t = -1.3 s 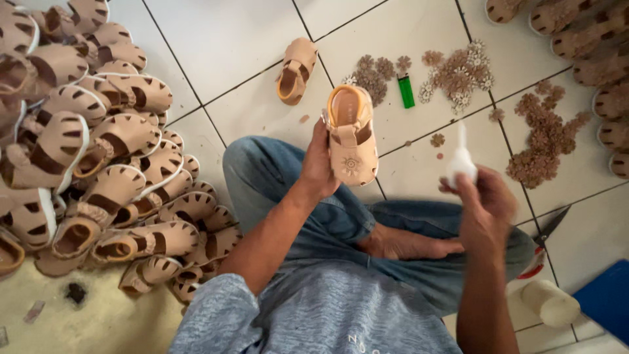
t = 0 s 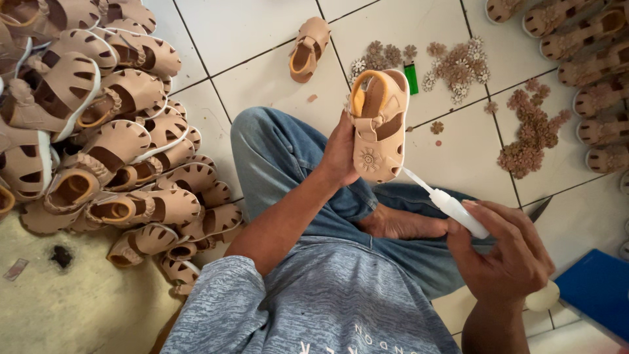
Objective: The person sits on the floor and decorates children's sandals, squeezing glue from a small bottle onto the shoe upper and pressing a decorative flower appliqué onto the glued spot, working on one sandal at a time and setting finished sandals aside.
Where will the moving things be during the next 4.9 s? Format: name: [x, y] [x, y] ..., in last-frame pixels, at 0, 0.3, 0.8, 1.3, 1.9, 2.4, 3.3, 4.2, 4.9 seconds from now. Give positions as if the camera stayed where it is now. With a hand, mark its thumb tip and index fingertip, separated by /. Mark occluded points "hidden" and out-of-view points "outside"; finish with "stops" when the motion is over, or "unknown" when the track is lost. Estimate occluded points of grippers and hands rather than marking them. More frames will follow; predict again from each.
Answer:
tan child's sandal: [379, 126] [380, 127] [379, 128] [380, 129] [381, 130] [382, 132] [378, 134] [324, 127] [323, 128]
small white glue bottle: [456, 210] [459, 213] [459, 212] [459, 213] [461, 215] [459, 216] [458, 220] [446, 142] [415, 108]
left hand: [350, 103]/[387, 103] [349, 106]/[385, 103] [349, 106]/[385, 104] [348, 108]/[385, 107] [352, 109]/[388, 109] [352, 111]/[388, 109] [347, 111]/[383, 111] [316, 121]/[332, 111] [313, 114]/[338, 115]
right hand: [458, 213]/[474, 205] [462, 217]/[482, 208] [459, 212]/[476, 205] [461, 214]/[476, 207] [461, 216]/[478, 210] [460, 218]/[476, 211] [457, 220]/[472, 213] [433, 149]/[442, 147] [401, 114]/[413, 106]

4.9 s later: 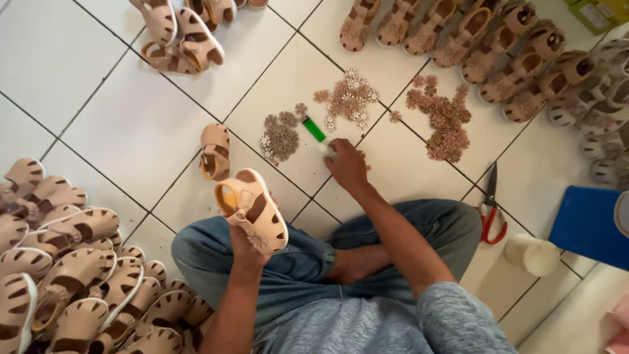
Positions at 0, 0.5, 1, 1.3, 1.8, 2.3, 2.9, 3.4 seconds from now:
tan child's sandal: [253, 210] [260, 211] [253, 217] [252, 213] [264, 203] [289, 196] stops
taupe flower appliqué: hidden hidden hidden hidden [302, 176] [305, 220] [309, 224] [306, 226]
left hand: [237, 204]/[261, 192] [245, 205]/[263, 192] [236, 210]/[251, 197] [234, 207]/[247, 195] [252, 201]/[259, 181] [258, 193]/[275, 177] stops
right hand: [324, 155]/[330, 144] [351, 172]/[354, 170] [288, 146]/[291, 133] [285, 145]/[284, 138] [306, 178]/[304, 170] [314, 218]/[314, 219] [315, 223]/[318, 223] [311, 227]/[316, 226]

